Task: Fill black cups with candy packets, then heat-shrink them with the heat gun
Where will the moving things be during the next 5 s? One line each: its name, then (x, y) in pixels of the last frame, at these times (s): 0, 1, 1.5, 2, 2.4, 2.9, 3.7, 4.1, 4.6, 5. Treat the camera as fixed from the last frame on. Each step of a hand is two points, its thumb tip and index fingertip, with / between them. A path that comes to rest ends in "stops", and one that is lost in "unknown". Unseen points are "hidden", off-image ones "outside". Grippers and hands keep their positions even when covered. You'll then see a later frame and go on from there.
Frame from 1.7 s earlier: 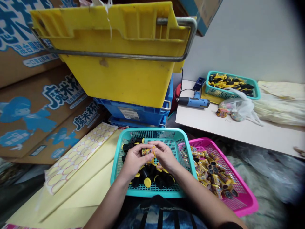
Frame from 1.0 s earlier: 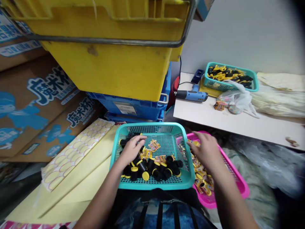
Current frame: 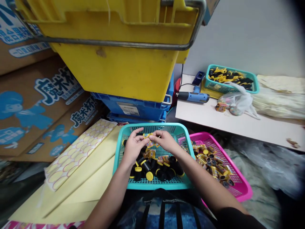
printed orange wrapper sleeve: (148, 138) (143, 141) (145, 143) (150, 145) (152, 147) (185, 137) hidden hidden hidden hidden
black cup with yellow lid: hidden (153, 140) (151, 143) (152, 145) (153, 146) (181, 137) hidden hidden hidden hidden
printed orange wrapper sleeve: hidden hidden hidden hidden hidden (160, 141) (160, 141) (155, 140) (151, 141) (139, 133)
left hand: (149, 138)/(143, 129) (138, 137)/(139, 137) (150, 146)/(147, 139) (154, 148)/(152, 141) (160, 152)/(155, 143) (169, 147)/(168, 133) (157, 138)/(157, 140) (156, 140)/(154, 143) (153, 137)/(149, 138) (143, 131)/(136, 125)
right hand: (151, 133)/(153, 140) (157, 144)/(156, 135) (155, 146)/(152, 139) (157, 142)/(152, 142) (159, 144)/(154, 142) (187, 142)/(186, 134) (175, 136)/(171, 135) (159, 139)/(162, 142) (156, 137)/(160, 144) (152, 126)/(151, 134)

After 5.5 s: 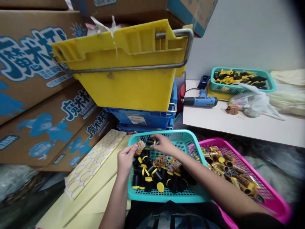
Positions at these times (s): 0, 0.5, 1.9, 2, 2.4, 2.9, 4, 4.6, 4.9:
teal mesh basket with cups and wrappers: (166, 167) (166, 167) (166, 167) (166, 167) (166, 167) (157, 167) (144, 169) (141, 172) (141, 172)
pink mesh basket: (235, 179) (235, 179) (235, 179) (235, 179) (235, 179) (235, 178) (193, 180) stops
printed orange wrapper sleeve: (139, 148) (147, 147) (171, 154) (176, 155) (217, 157) hidden hidden hidden hidden
black cup with yellow lid: (151, 142) (156, 147) (181, 155) (187, 156) (230, 160) hidden hidden hidden hidden
printed orange wrapper sleeve: hidden hidden hidden hidden hidden hidden hidden (130, 163) (116, 178)
left hand: (138, 145)/(138, 144) (145, 146)/(146, 144) (186, 160)/(179, 150) (190, 160)/(186, 152) (212, 168)/(218, 150) (137, 165)/(132, 166) (109, 179)/(110, 171) (95, 185)/(99, 178) (110, 173)/(113, 164)
right hand: (152, 146)/(151, 140) (160, 147)/(158, 143) (192, 156)/(179, 148) (198, 158)/(184, 145) (230, 160)/(224, 153) (258, 166)/(253, 163) (137, 150)/(138, 148) (130, 162)/(132, 157) (118, 181)/(116, 163)

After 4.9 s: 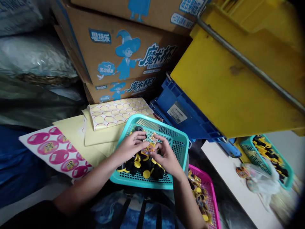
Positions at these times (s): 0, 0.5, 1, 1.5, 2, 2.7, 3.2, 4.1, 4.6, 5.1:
printed orange wrapper sleeve: (149, 149) (140, 148) (141, 145) (151, 148) (152, 153) (202, 177) hidden hidden hidden hidden
black cup with yellow lid: hidden hidden (158, 139) (161, 149) (156, 153) (205, 180) hidden hidden hidden hidden
printed orange wrapper sleeve: hidden hidden hidden (162, 139) (162, 139) (162, 139) (160, 138) (152, 142) (152, 149) (157, 153)
black cup with yellow lid: hidden hidden hidden hidden hidden hidden hidden (144, 145) (161, 145) (154, 149)
left hand: (150, 142)/(148, 134) (139, 147)/(137, 140) (140, 143)/(137, 139) (151, 147)/(149, 143) (160, 160)/(158, 149) (146, 143)/(147, 136) (147, 146)/(149, 143) (148, 138)/(142, 130) (147, 141)/(145, 140) (154, 155)/(152, 144)
right hand: (151, 154)/(154, 137) (152, 135)/(150, 133) (157, 144)/(160, 136) (162, 154)/(162, 145) (166, 152)/(154, 145) (199, 178)/(201, 175) (157, 136)/(156, 136) (141, 144)/(142, 140) (166, 148)/(164, 143) (158, 152)/(157, 144)

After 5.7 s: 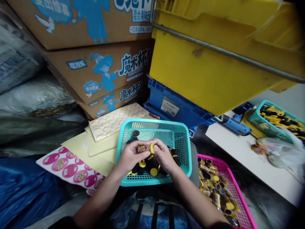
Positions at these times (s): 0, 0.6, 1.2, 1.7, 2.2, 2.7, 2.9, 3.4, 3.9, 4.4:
printed orange wrapper sleeve: hidden (155, 145) (158, 135) (151, 137) (141, 140) (145, 144) (146, 144) (145, 149) (154, 145) hidden
black cup with yellow lid: hidden hidden hidden hidden (158, 143) (156, 142) (155, 141) (149, 149) (157, 145) hidden
left hand: (150, 152)/(149, 145) (146, 149)/(149, 142) (147, 142)/(147, 140) (150, 137)/(146, 131) (139, 137)/(140, 136) (143, 141)/(145, 140) (146, 143)/(147, 139) (153, 154)/(152, 146) (162, 151)/(162, 143) (148, 141)/(149, 140)

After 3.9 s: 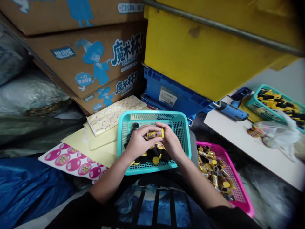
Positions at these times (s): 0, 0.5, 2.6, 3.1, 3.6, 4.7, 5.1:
printed orange wrapper sleeve: hidden hidden (147, 133) (154, 135) (153, 141) hidden hidden
black cup with yellow lid: hidden hidden hidden (161, 136) (157, 141) hidden hidden
left hand: (162, 139)/(161, 132) (147, 132)/(149, 131) (145, 128)/(146, 131) (161, 139)/(159, 133) (161, 143)/(160, 137) (143, 128)/(143, 127) (148, 132)/(143, 128)
right hand: (163, 131)/(155, 126) (179, 138)/(178, 135) unknown

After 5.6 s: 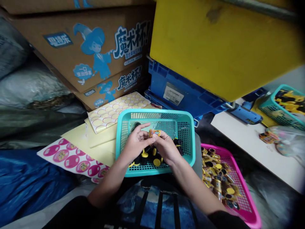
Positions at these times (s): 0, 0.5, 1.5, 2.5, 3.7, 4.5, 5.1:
printed orange wrapper sleeve: (154, 134) (141, 129) (143, 133) (141, 136) (208, 151) hidden hidden
black cup with yellow lid: hidden (149, 138) (156, 132) (153, 138) (212, 153) hidden hidden
left hand: (153, 137)/(148, 124) (141, 128)/(139, 126) (139, 131)/(142, 130) (149, 143)/(146, 131) (165, 156)/(164, 134) (140, 133)/(141, 130) (140, 132)/(141, 130)
right hand: (155, 134)/(156, 138) (150, 139)/(145, 135) (158, 138)/(160, 130) (153, 144)/(154, 134) (205, 157)/(205, 150) (151, 131)/(152, 129) (153, 126)/(154, 127)

